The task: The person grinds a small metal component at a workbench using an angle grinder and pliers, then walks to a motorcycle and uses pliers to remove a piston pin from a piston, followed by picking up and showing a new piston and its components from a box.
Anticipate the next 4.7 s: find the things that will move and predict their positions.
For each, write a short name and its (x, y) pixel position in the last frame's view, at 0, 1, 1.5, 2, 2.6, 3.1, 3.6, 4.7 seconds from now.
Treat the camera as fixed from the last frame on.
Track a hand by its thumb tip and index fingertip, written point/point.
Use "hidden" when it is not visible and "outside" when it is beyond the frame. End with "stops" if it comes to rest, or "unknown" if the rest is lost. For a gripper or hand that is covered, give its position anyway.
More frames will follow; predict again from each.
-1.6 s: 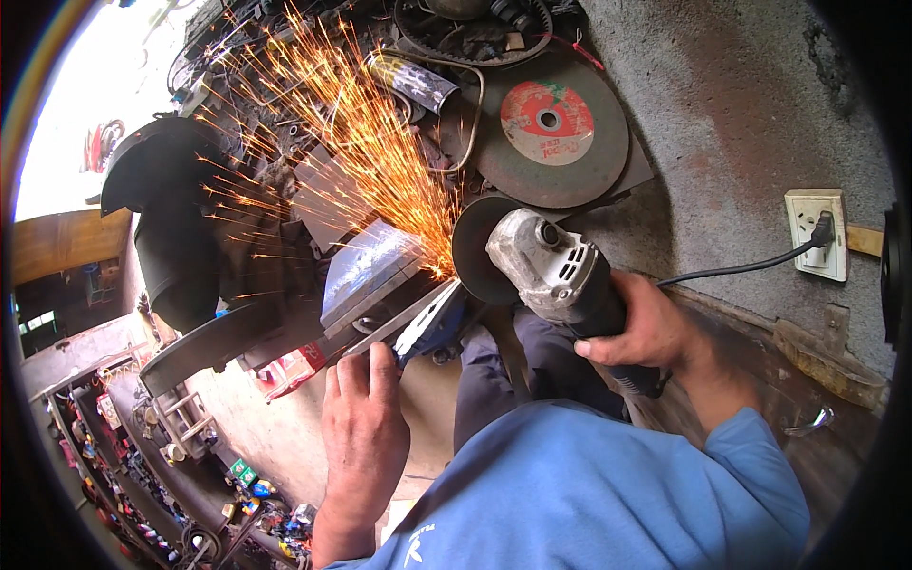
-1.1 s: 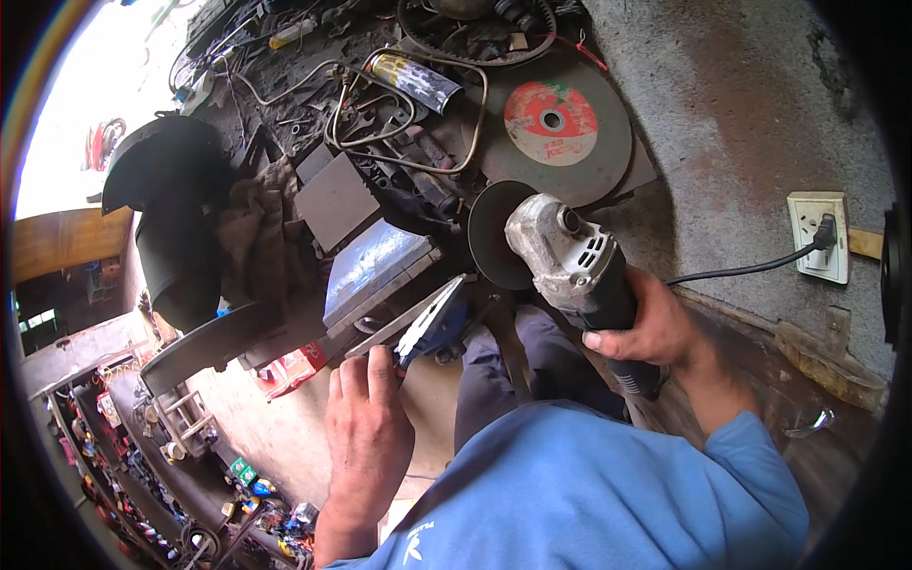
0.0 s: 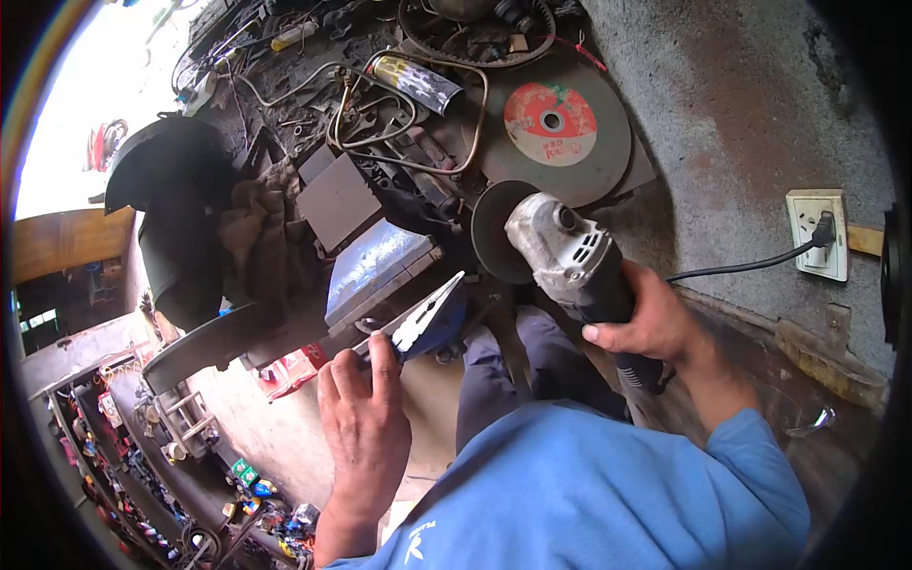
angle grinder: (576, 268) (566, 271) (564, 274) (558, 277) (569, 266) (560, 272) (552, 279) (567, 264)
needle-nose pliers: (415, 325) (411, 329) (413, 343) (413, 345) (427, 353) stops
left hand: (381, 379)/(378, 336) (377, 374)/(372, 335) (389, 378)/(385, 364) (394, 381)/(386, 365) (436, 408)/(400, 374) (426, 401)/(397, 372) (419, 397)/(394, 368) (411, 398)/(399, 359)
right hand: (588, 339)/(581, 283) (586, 339)/(577, 285) (585, 350)/(575, 290) (579, 353)/(567, 288) (584, 341)/(573, 281) (582, 351)/(569, 287) (579, 354)/(565, 292) (583, 342)/(573, 283)

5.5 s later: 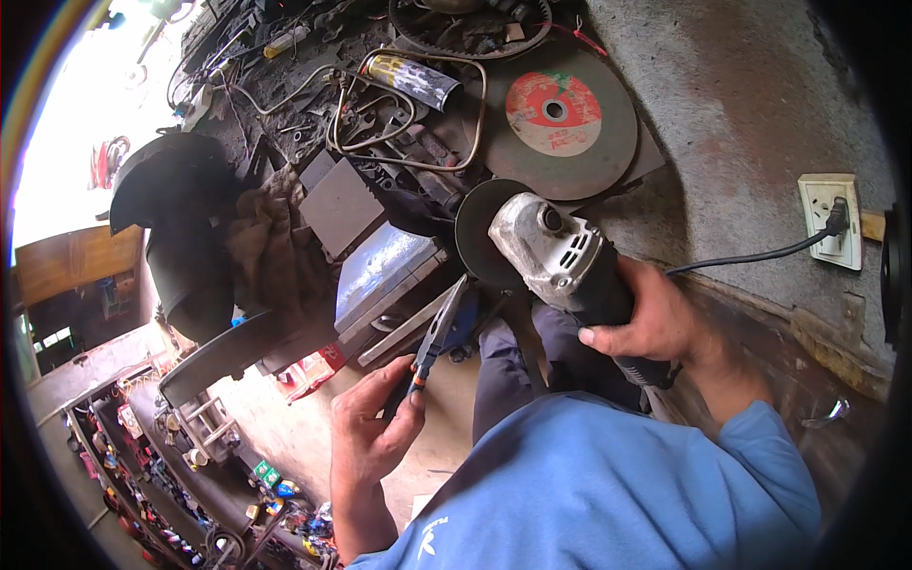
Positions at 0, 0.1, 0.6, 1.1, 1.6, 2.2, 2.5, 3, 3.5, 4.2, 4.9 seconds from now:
angle grinder: (563, 264) (572, 255) (570, 263) (557, 271) (608, 242) (619, 244) (612, 244) (612, 144) (548, 38) (482, 18) (526, 32)
needle-nose pliers: (429, 352) (428, 352) (422, 349) (420, 351) (433, 347) (405, 385) (393, 396) (373, 414) (355, 429) (340, 424) (255, 421)
left hand: (416, 392)/(413, 362) (414, 391)/(414, 360) (389, 381)/(413, 370) (385, 378)/(407, 371) (413, 411)/(417, 402) (391, 430)/(408, 424) (366, 443)/(392, 441) (322, 426)/(354, 423) (331, 437)/(368, 428) (319, 436)/(352, 433) (266, 449)/(273, 430)
right hand: (587, 340)/(575, 274) (591, 333)/(580, 270) (590, 344)/(576, 277) (582, 346)/(567, 277) (609, 306)/(588, 259) (623, 233)/(594, 227) (632, 232)/(598, 226) (628, 206)/(586, 164) (549, 114)/(583, 64) (523, 93)/(535, 34) (727, 171)/(705, 188)

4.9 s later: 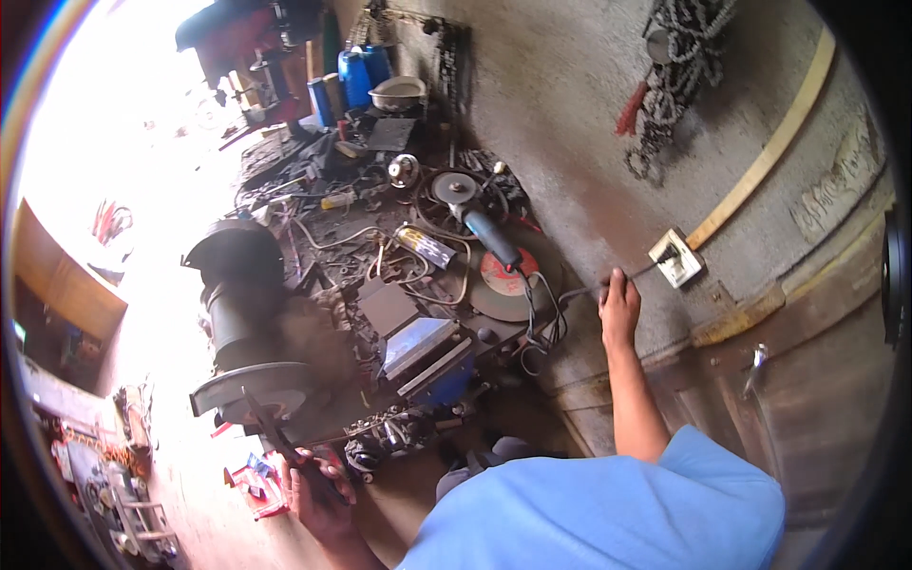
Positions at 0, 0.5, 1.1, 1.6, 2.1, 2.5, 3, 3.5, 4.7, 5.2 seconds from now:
needle-nose pliers: (285, 446) (351, 513) outside outside (167, 568) (113, 507) (88, 422) (92, 326) (146, 183) (149, 159)
left hand: (286, 474)/(300, 457) (356, 534)/(365, 514) outside outside outside outside (117, 494)/(119, 494) (121, 434)/(123, 437) (113, 270)/(114, 272) (116, 204)/(117, 205)
right hand: (608, 271)/(600, 287) (450, 267)/(450, 269) (536, 381)/(522, 390) outside outside (117, 519)/(121, 522) (88, 432)/(89, 428) (91, 334)/(93, 337) (145, 186)/(145, 187) (150, 202)/(150, 201)

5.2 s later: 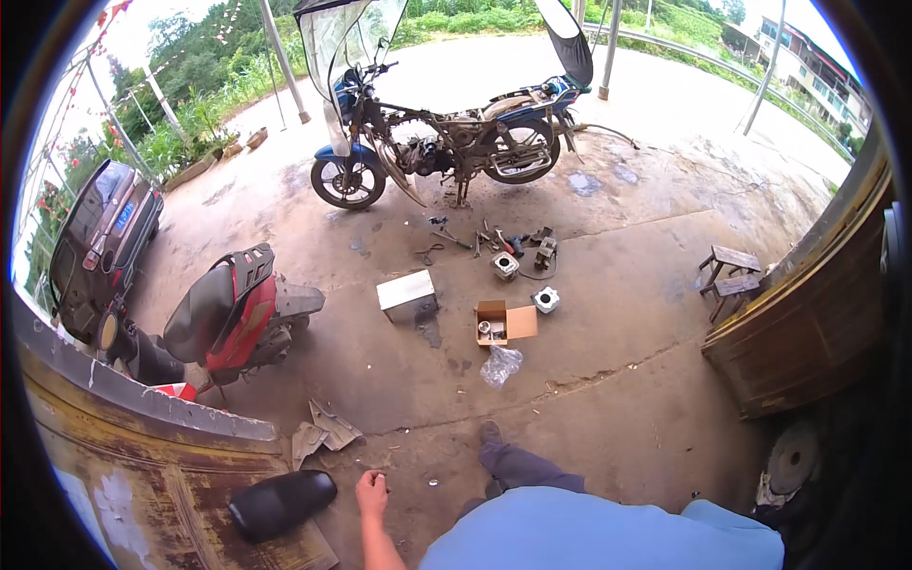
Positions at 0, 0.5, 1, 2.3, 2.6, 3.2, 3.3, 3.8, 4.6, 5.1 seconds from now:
needle-nose pliers: (608, 389) (505, 238) (454, 185) (429, 176) (428, 162) (423, 154) stops
left hand: (386, 468)/(390, 468) (367, 433)/(369, 436) (350, 186)/(350, 192) (436, 264)/(431, 269) (421, 169)/(424, 172) (420, 149)/(422, 150) stops
right hand: (617, 516)/(618, 518) (499, 248)/(500, 250) (448, 189)/(447, 192) (426, 181)/(425, 182) (425, 167)/(424, 169) (420, 156)/(420, 159) stops

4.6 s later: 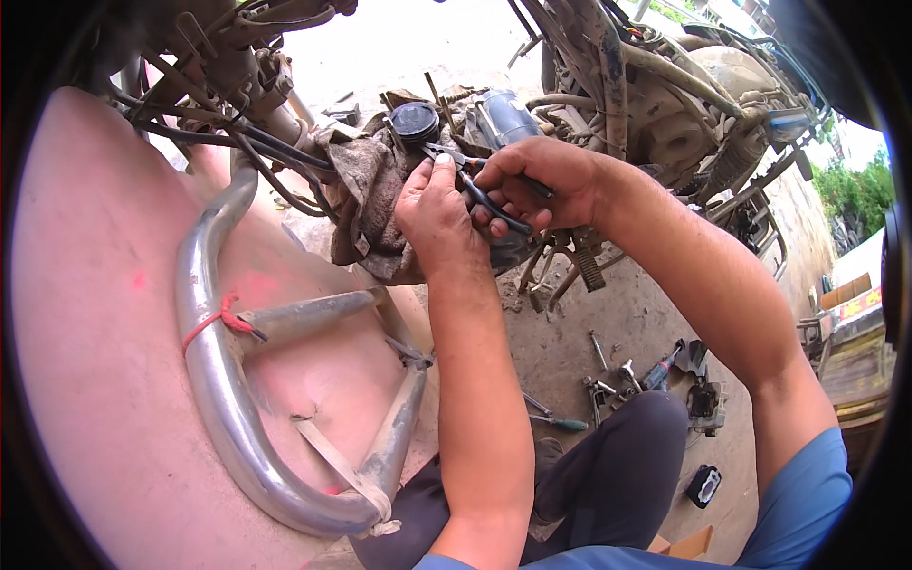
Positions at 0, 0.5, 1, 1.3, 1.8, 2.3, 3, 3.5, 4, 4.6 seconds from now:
needle-nose pliers: (470, 180) (461, 194) (475, 230) (544, 299) (679, 463) (600, 482) (708, 434) (419, 528) (415, 497) (69, 414)
left hand: (444, 157)/(451, 156) (442, 167)/(452, 166) (452, 200)/(459, 194) (507, 256)/(516, 252) (527, 434)/(522, 428) (533, 417)/(520, 409) (539, 406)/(530, 395) (224, 531)/(240, 534) (223, 532)/(225, 531) outside
right hand: (477, 177)/(475, 202) (468, 203)/(460, 226) (476, 263)/(468, 279) (544, 340)/(548, 346) (671, 475)/(663, 478) (594, 484)/(593, 486) (715, 454)/(696, 440) (431, 545)/(426, 539) (425, 513)/(437, 512) (67, 419)/(75, 441)

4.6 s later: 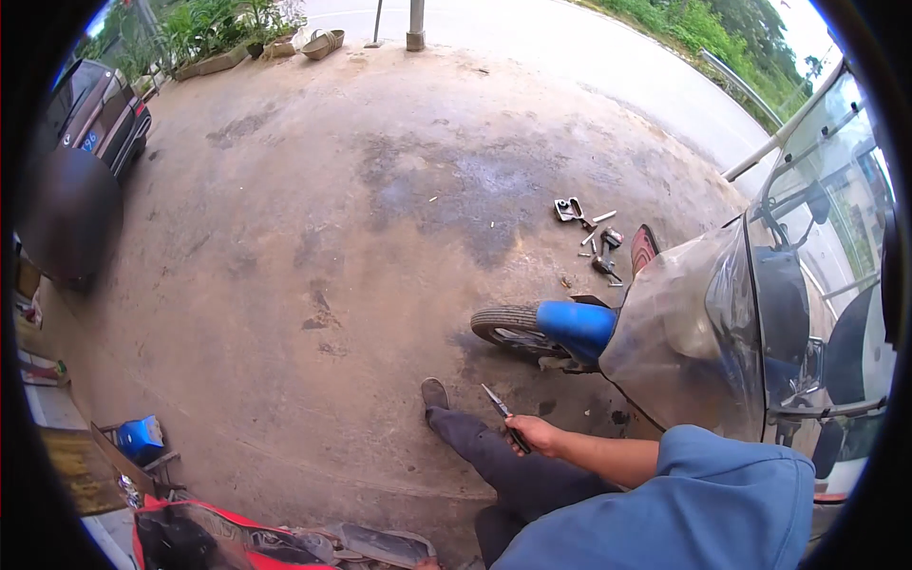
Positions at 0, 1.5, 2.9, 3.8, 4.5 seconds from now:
needle-nose pliers: (506, 415) (624, 168) (692, 258) (684, 324) (699, 335)
left hand: (420, 527)/(424, 530) (497, 85)/(495, 89) (701, 297)/(700, 302) (679, 337)/(682, 343) (677, 340)/(681, 346)
right hand: (506, 419)/(502, 432) (629, 170)/(618, 165) (698, 250)/(688, 257) (683, 312)/(681, 320) (697, 323)/(693, 329)

